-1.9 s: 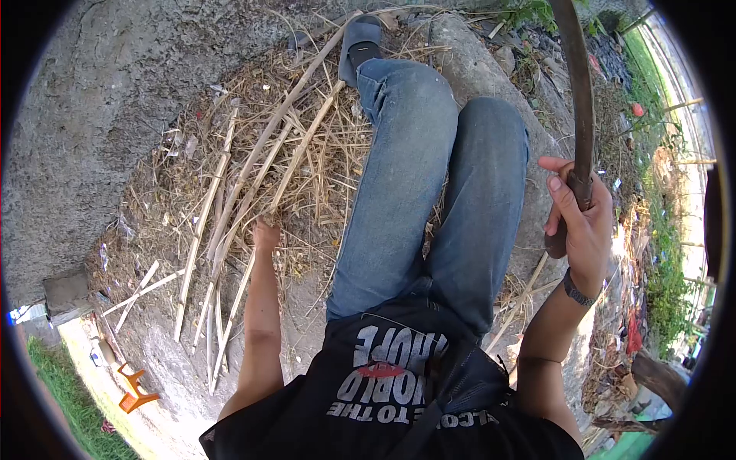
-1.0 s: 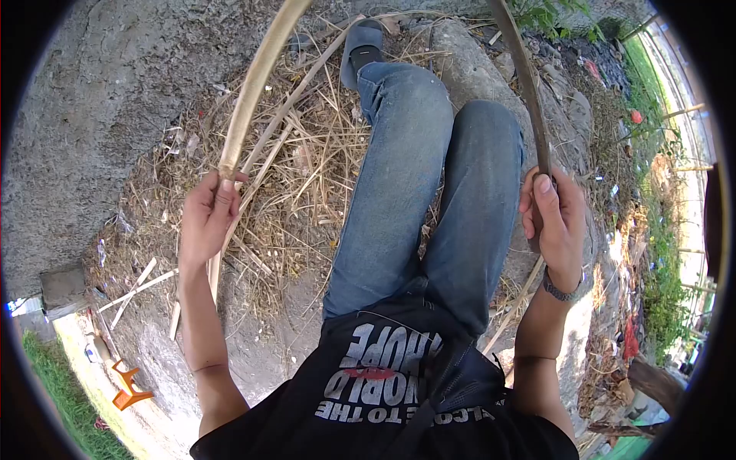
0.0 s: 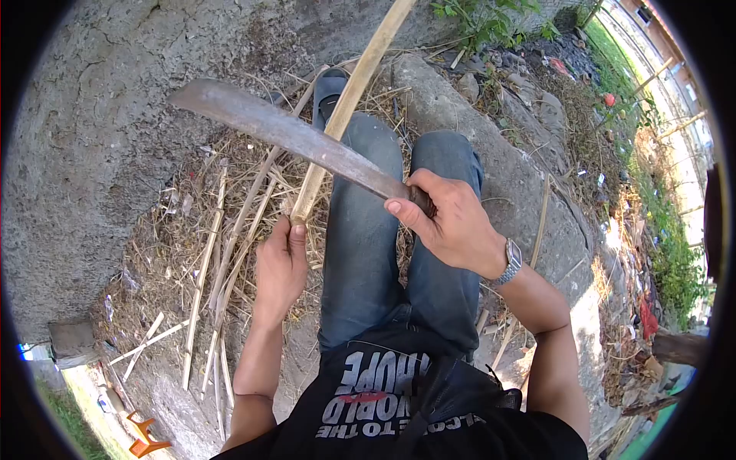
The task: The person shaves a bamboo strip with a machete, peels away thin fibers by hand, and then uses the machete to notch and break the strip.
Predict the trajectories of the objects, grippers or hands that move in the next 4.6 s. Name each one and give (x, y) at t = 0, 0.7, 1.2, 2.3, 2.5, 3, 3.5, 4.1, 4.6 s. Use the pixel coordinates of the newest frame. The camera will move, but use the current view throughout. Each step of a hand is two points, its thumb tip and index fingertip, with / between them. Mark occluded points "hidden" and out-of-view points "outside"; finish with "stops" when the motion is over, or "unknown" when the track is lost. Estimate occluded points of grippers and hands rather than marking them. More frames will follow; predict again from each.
machete with a wooden handle: (311, 144) (298, 81) (376, 78) (335, 96) (348, 113) (393, 177) (393, 220) (416, 158) (510, 154)
long bamboo strip: (343, 113) (338, 153) (271, 144) (222, 128) (252, 133) (243, 134) (243, 133) (210, 159) (316, 51)
left hand: (301, 219)/(299, 233) (333, 155)/(313, 160) (199, 251)/(139, 243) (62, 76)/(106, 71) (126, 69)/(209, 48) (115, 93)/(163, 88) (118, 88)/(162, 81) (39, 158)/(85, 125) (144, 17)/(176, 35)
right hand: (389, 207)/(413, 196) (374, 179)/(379, 133) (384, 165)/(410, 148) (325, 176)/(337, 156) (335, 168)/(347, 160) (397, 198)/(395, 218) (396, 231)/(399, 252) (423, 182)/(402, 202) (506, 172)/(474, 173)

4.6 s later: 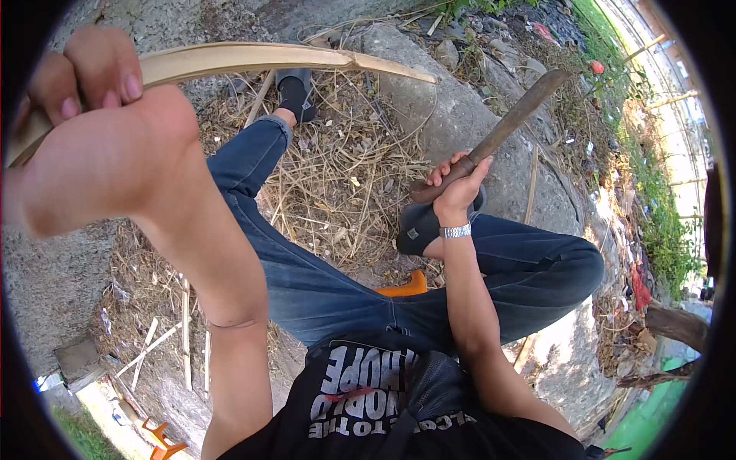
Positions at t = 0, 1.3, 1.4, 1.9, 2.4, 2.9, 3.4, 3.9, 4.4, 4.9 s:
machete with a wooden handle: (497, 136) (474, 125) (473, 123) (485, 97) (457, 111) (445, 125) (494, 84) (477, 83) (449, 123) (497, 94)
long bamboo strip: (219, 58) outside outside outside outside outside (459, 6) (461, 4) (465, 7) (464, 21)
right hand: (492, 156)/(456, 157) (476, 146)/(452, 162) (475, 145)/(451, 161) (476, 127)/(451, 142) (459, 128)/(443, 149) (445, 140)/(440, 159) (479, 119)/(452, 124) (473, 114)/(450, 133) (452, 135)/(441, 156) (474, 123)/(453, 129)

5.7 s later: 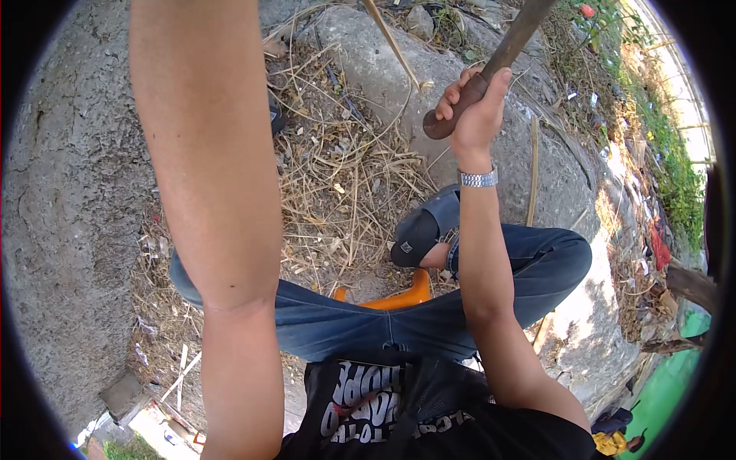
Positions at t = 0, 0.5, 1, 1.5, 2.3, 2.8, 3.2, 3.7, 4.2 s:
machete with a wooden handle: (509, 48) (425, 115) (442, 111) (487, 64) (447, 106) (431, 123) (462, 91) (464, 100) (463, 107)
long bamboo strip: (374, 11) (370, 19) outside (362, 15) outside outside outside (115, 78) (46, 148)
right hand: (503, 66)/(457, 78) (433, 128)/(423, 153) (451, 111)/(446, 135) (459, 118)/(427, 125) unknown

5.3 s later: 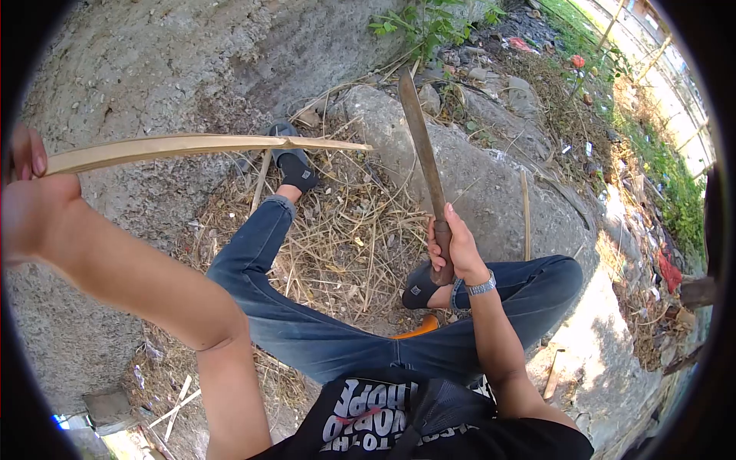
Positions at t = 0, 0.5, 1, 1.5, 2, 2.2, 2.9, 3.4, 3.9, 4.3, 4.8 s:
machete with a wooden handle: (430, 170) (407, 138) (350, 133) (338, 159) (506, 72) (338, 150) (372, 116) (358, 144) (329, 151) (404, 101) (380, 91)
long bamboo strip: (173, 145) (246, 70) (275, 58) (273, 87) (279, 60) (290, 95) (282, 55) (289, 67) (286, 88) (257, 84) (242, 90)
right hand: (450, 200)/(430, 232) (435, 183)/(416, 216) (373, 168)/(378, 201) (357, 176)/(364, 194) (504, 102)/(406, 96) (368, 164)/(363, 187) (386, 149)/(371, 183) (366, 161)/(363, 193) (353, 165)/(354, 192) (394, 141)/(363, 158) (375, 124)/(353, 161)

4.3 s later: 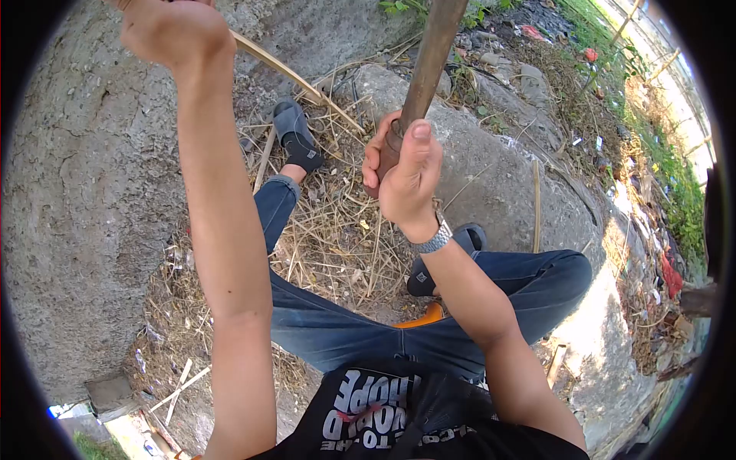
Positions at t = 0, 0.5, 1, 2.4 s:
machete with a wooden handle: (425, 78) (399, 66) (380, 147) (361, 110)
long bamboo strip: (259, 53) (241, 60) (241, 64) (222, 78)
right hand: (414, 121)/(376, 139) (392, 101)/(365, 142) (389, 161)/(385, 192) (375, 136)/(368, 167)

